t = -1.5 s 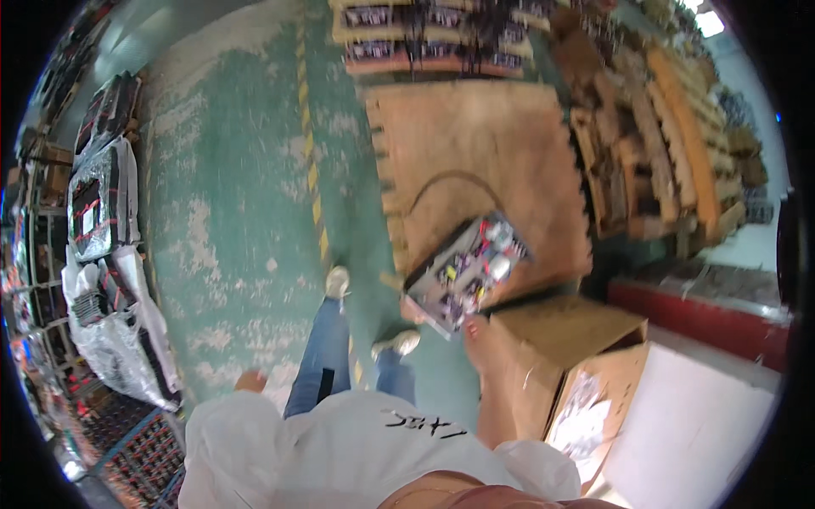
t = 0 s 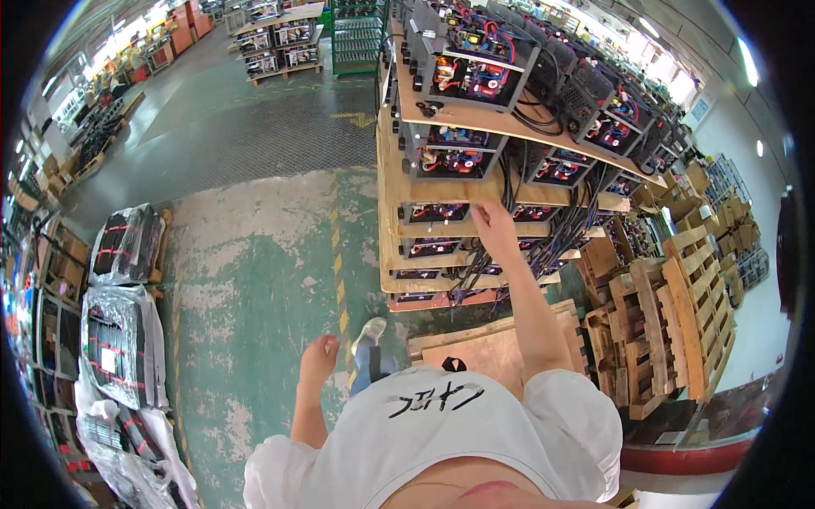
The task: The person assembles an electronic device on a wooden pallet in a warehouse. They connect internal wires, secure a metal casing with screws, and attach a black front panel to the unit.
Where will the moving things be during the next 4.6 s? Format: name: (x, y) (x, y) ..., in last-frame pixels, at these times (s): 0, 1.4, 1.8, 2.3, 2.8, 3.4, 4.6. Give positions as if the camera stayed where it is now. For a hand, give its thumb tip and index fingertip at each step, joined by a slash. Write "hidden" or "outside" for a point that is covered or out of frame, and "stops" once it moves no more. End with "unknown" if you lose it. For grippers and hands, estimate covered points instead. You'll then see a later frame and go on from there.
small black round knob component: (429, 108) (426, 121) (407, 167) (419, 384) outside hidden hidden
small metal nut and washer: hidden (461, 125) (441, 207) hidden hidden hidden hidden
left hand: (335, 344)/(333, 339) (419, 110)/(426, 104) (412, 155)/(411, 154) (452, 332)/(452, 336) outside outside outside
right hand: (475, 212)/(475, 205) (458, 128)/(463, 124) (461, 205)/(461, 205) (443, 340)/(455, 343) outside outside outside

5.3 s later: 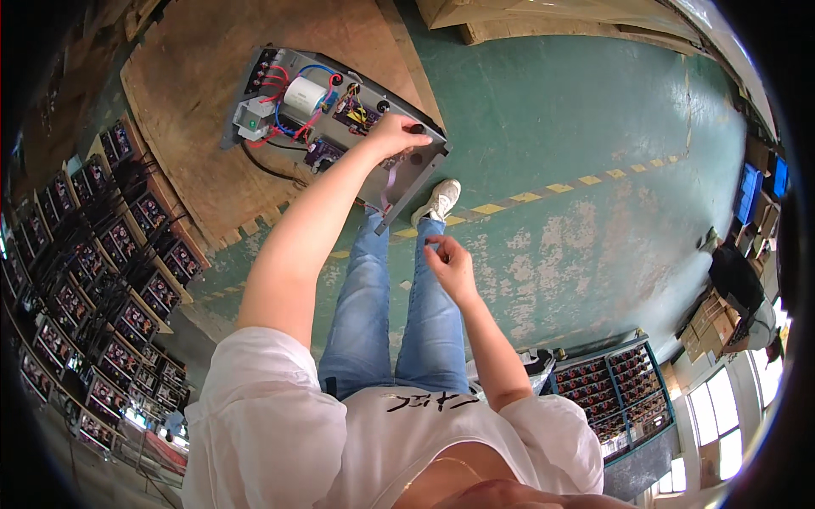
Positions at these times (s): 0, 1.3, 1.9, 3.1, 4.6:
small black round knob component: (415, 129) (396, 157) (399, 153) (421, 155) hidden
small metal nut and washer: hidden hidden (426, 180) (450, 209) (456, 222)
left hand: (428, 141)/(425, 133) (390, 160)/(398, 147) (389, 155)/(399, 142) (428, 165)/(430, 148) (448, 166)/(444, 163)
right hand: (427, 251)/(430, 241) (401, 171)/(404, 155) (429, 183)/(429, 173) (458, 197)/(452, 193) (461, 212)/(458, 208)

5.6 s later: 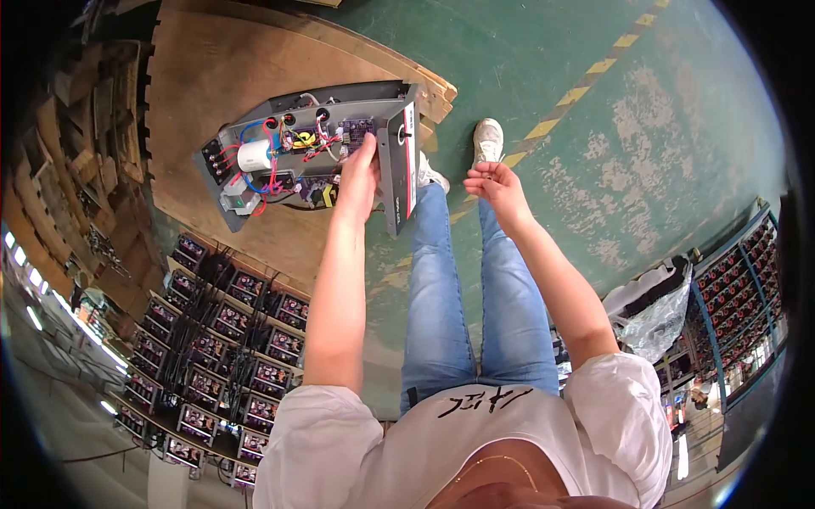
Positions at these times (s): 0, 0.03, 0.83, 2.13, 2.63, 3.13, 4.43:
small metal nut and washer: (484, 177) (484, 176) (430, 139) (406, 131) stops
left hand: (381, 141)/(389, 135) (379, 143)/(390, 138) (403, 154)/(393, 140) stops
right hand: (481, 179)/(475, 167) (480, 177)/(474, 165) (435, 145)/(432, 142) (413, 140)/(410, 129) (415, 142)/(409, 128) (412, 139)/(413, 129) (405, 131)/(410, 140)

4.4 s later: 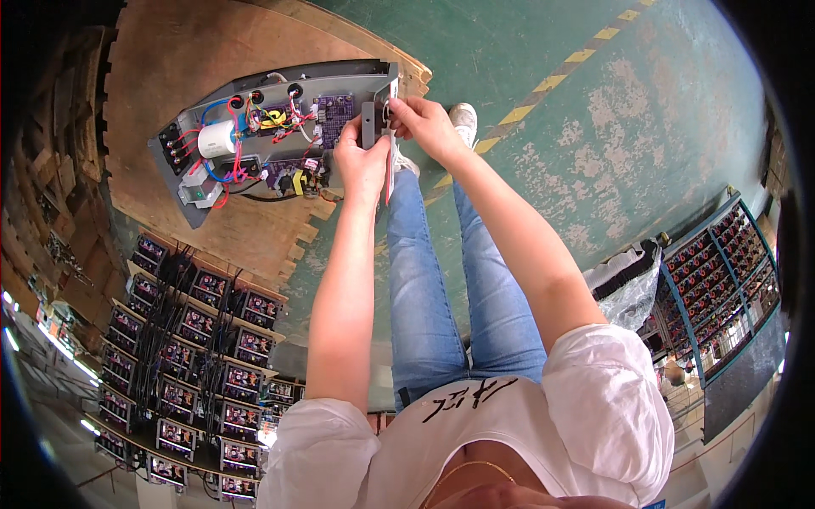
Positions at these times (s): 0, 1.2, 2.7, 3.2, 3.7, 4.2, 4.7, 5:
right hand: (388, 109)/(392, 119) (394, 119)/(394, 110) (391, 116)/(396, 104) (401, 117)/(402, 107) (402, 111)/(401, 106) stops

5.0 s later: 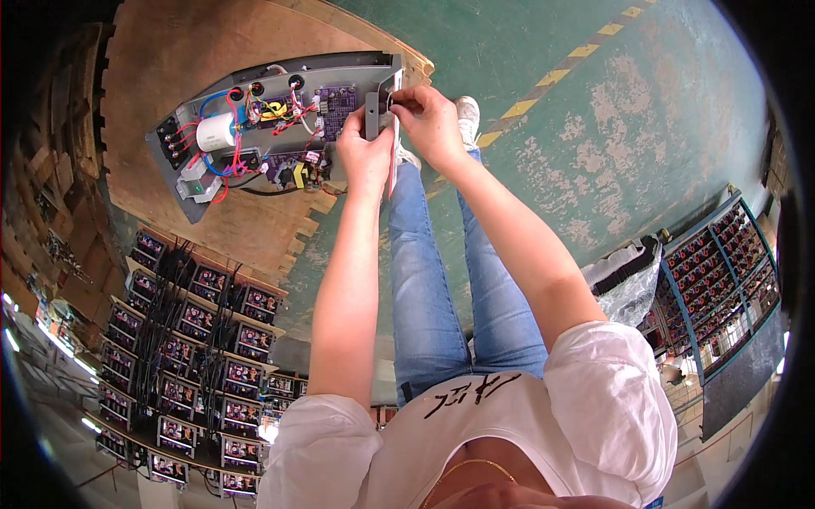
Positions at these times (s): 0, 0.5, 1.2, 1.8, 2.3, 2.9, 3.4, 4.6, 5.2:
left hand: (392, 123)/(378, 109) (390, 126)/(377, 107) (390, 126)/(378, 109) (389, 128)/(377, 109) (390, 126)/(379, 110) (389, 127)/(379, 112) (394, 125)/(376, 108) (398, 146)/(383, 137) (397, 137)/(385, 128)
right hand: (395, 108)/(398, 97) (396, 107)/(402, 102) (397, 105)/(406, 103) (394, 106)/(403, 100) (395, 103)/(399, 102) (392, 110)/(397, 109) (400, 99)/(407, 119) unknown

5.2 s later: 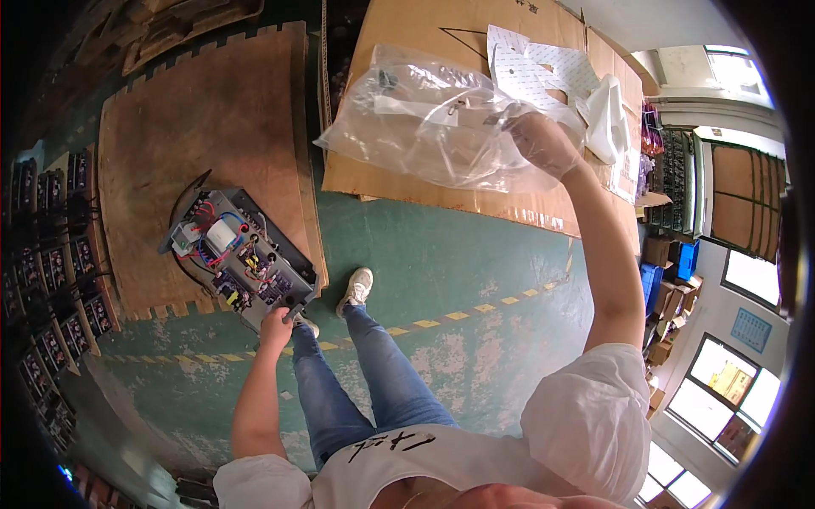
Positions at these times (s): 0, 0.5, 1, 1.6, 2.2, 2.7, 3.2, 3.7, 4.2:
small silver wrench: (499, 120) (540, 139) (469, 319) (320, 331) (298, 305) (294, 303) (292, 307) (288, 309) (294, 307)
left hand: (290, 319)/(287, 310) (291, 318)/(289, 309) (291, 321)/(291, 299) (291, 301)/(286, 294) stops
right hand: (512, 136)/(500, 126) (558, 157)/(545, 137) (476, 333)/(473, 316) (317, 341)/(323, 329) (299, 313)/(304, 303) (291, 309)/(301, 301) (288, 315)/(300, 305) (279, 318)/(294, 308) (292, 315)/(301, 306)

